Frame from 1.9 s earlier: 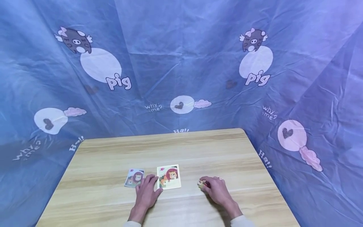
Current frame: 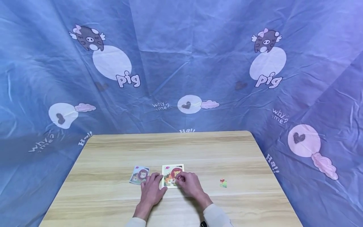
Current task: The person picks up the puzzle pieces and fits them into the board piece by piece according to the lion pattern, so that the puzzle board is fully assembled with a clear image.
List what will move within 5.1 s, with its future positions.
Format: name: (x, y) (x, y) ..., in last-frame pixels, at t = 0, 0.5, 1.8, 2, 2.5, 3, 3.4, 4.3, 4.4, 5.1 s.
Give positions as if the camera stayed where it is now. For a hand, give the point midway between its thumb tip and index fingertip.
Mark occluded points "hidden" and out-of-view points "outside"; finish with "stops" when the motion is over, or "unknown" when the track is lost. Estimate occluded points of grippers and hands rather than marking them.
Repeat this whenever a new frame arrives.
right hand: (179, 183) (176, 182) (175, 184) (177, 185) (179, 185) (186, 183) (192, 181) (212, 182) (214, 182) (226, 184)

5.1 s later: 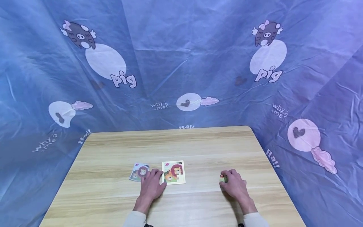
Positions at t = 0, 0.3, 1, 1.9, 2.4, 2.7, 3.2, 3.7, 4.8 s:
green and red puzzle piece: (224, 178) (224, 178) (225, 179) (221, 178) (212, 178) (205, 177) (191, 178) (184, 177) (182, 182)
right hand: (225, 180) (226, 180) (228, 181) (226, 179) (218, 177) (211, 177) (197, 177) (187, 177) (185, 183)

